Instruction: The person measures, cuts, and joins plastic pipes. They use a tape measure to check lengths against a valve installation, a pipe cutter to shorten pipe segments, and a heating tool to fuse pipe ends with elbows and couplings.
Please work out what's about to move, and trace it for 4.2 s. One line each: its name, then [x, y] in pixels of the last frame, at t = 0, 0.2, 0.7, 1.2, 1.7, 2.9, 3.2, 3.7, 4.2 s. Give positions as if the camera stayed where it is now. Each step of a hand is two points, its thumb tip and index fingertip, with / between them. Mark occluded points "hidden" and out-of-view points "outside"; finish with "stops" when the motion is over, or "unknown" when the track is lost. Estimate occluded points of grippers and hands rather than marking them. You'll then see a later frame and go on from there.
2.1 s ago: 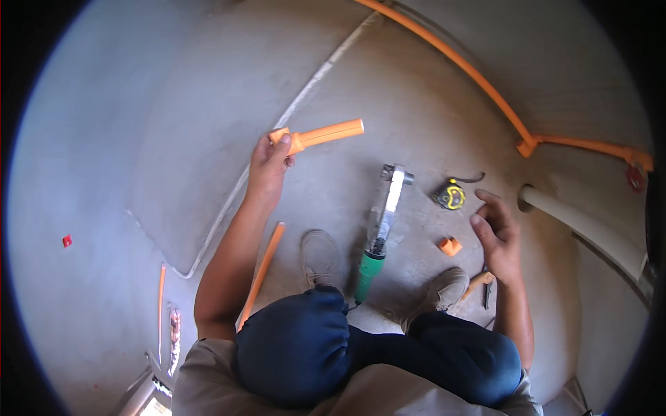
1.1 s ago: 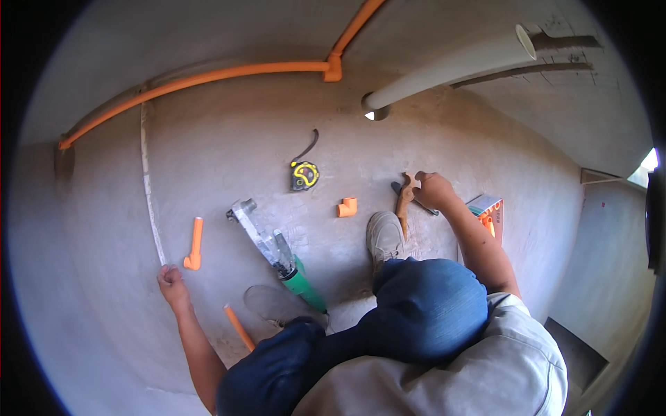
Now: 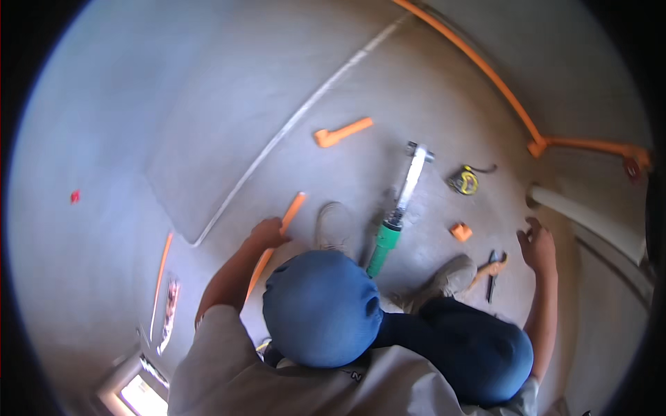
orange elbow fitting: [461, 231] [461, 231] [461, 231] [449, 208] [434, 182] [441, 180] [544, 112] [598, 124] [606, 122]
yellow and black tape measure: [464, 181] [464, 181] [464, 181] [464, 181] [491, 185] [495, 243] [508, 294] [534, 309] [549, 281]
left hand: [283, 236]/[273, 226] [281, 222]/[272, 216] [313, 186]/[309, 178] [401, 192]/[401, 182] [494, 188]/[491, 189] [499, 225]/[492, 217] [615, 188]/[607, 181] [644, 162]/[637, 167] unknown
right hand: [517, 227]/[524, 212] [498, 222]/[506, 201] [462, 181]/[453, 163] [448, 228]/[451, 222] [477, 215]/[493, 183] [508, 257]/[504, 227] [527, 281]/[513, 272] [575, 285]/[561, 284] [600, 263]/[586, 258]

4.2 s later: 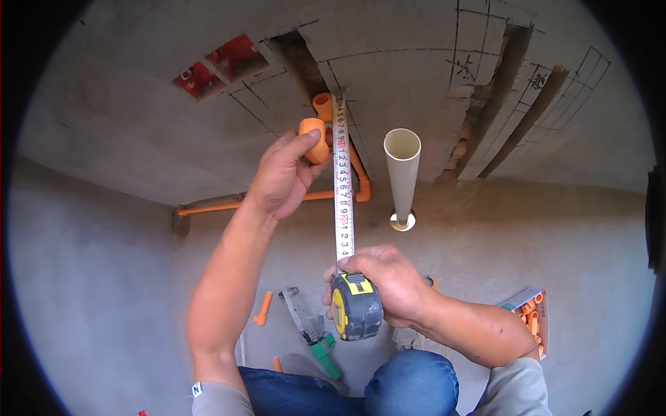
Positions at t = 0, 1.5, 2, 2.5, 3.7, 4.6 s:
orange elbow fitting: [314, 140] [284, 163] [323, 202] [334, 197] [338, 198] [339, 212]
yellow and black tape measure: [357, 306] [379, 322] [359, 297] [362, 294] stops
left hand: [309, 126]/[328, 126] [278, 150]/[292, 152] [320, 190]/[328, 191] [332, 186]/[340, 189] [335, 186]/[343, 190] [336, 201]/[344, 203]
right hand: [345, 258]/[331, 272] [366, 285]/[355, 297] [355, 260]/[347, 271] stops

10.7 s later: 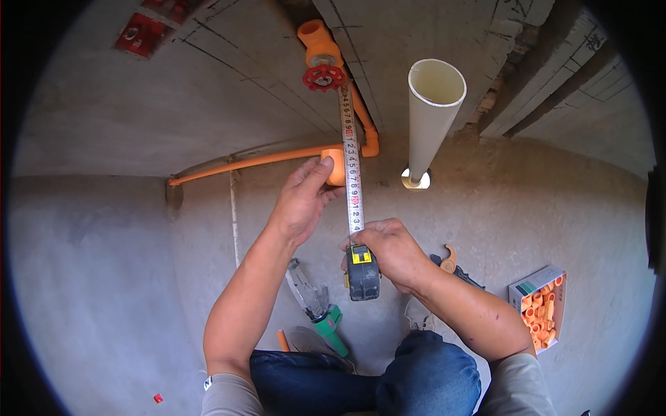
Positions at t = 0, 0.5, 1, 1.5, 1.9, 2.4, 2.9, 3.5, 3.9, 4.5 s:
orange elbow fitting: [334, 166] [333, 166] [323, 169] [208, 271] [260, 317] [283, 308] [273, 306] stops
yellow and black tape measure: [362, 272] [362, 272] [367, 280] [406, 304] [323, 303] [295, 303] [280, 307] [252, 351] [250, 350] [258, 356]
long orange pipe: [284, 341] [284, 341] [284, 341] [284, 341] [284, 341] [290, 343] [294, 344] [197, 319] [202, 314] [191, 318]
left hand: [327, 155]/[344, 156] [325, 155]/[342, 156] [313, 160]/[326, 160] [196, 260]/[209, 260] [261, 310]/[264, 310] [289, 309]/[284, 305] [295, 348]/[289, 348] [194, 272]/[212, 276] [198, 262]/[217, 263] [186, 259]/[202, 262]
right hand: [355, 233]/[345, 245] [354, 233]/[344, 246] [357, 242]/[347, 255] [393, 280]/[389, 291] [301, 271]/[308, 284] [279, 283]/[291, 292] [264, 283]/[277, 292] [241, 328]/[240, 338] [238, 324]/[240, 335] [238, 330]/[247, 341]

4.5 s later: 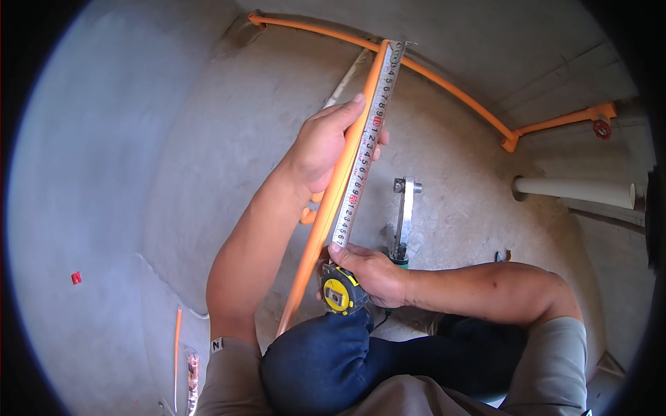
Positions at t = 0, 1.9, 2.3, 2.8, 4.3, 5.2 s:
yellow and black tape measure: [341, 290] [334, 292] [336, 291] [465, 242] [475, 222] [475, 222]
long orange pipe: [335, 192] [339, 189] [344, 189] [339, 191] [334, 224] [294, 215]
orange and black pipe cutter: [504, 256] [504, 256] [504, 256] [504, 256] [499, 273] [484, 191]
left hand: [356, 91]/[383, 115] [344, 158]/[374, 166] [345, 159]/[369, 175] [331, 164]/[336, 187] [335, 214]/[338, 226] [291, 219]/[299, 229]
right hand: [331, 240]/[317, 259] [322, 248]/[307, 262] [325, 247]/[311, 260] [448, 221]/[455, 214] [485, 286]/[507, 275] [478, 241]/[473, 216]

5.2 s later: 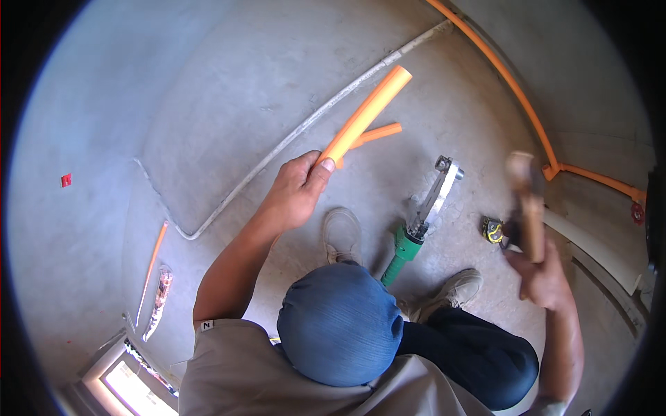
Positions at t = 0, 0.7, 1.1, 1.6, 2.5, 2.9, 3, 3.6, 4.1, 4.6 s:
long orange pipe: [333, 156] [322, 153] [324, 170] [315, 171] [335, 187] [319, 209] [321, 213] [284, 247] [287, 249] [288, 258]
orange and black pipe cutter: [529, 208] [342, 165] [331, 171] [328, 182] [342, 218] [353, 208] [355, 209] [349, 209] [358, 157] [347, 155]
short orange pipe piece: hidden hidden hidden hidden hidden hidden hidden [304, 180] [320, 206] [334, 214]
left hand: [326, 159]/[328, 173] [322, 156]/[317, 164] [322, 176]/[321, 174] [329, 188]/[319, 178] [328, 186]/[325, 187] [396, 155]/[386, 161] [398, 157]/[387, 163] [321, 184]/[326, 187] [330, 227]/[328, 229] [342, 239]/[350, 235]
right hand: [505, 253]/[506, 226] [376, 222]/[378, 189] [364, 225]/[371, 184] [361, 233]/[366, 193] [379, 255]/[382, 234] [377, 236]/[395, 232] [378, 236]/[395, 233] [370, 239]/[385, 239] [366, 188]/[373, 198] [350, 189]/[355, 198]

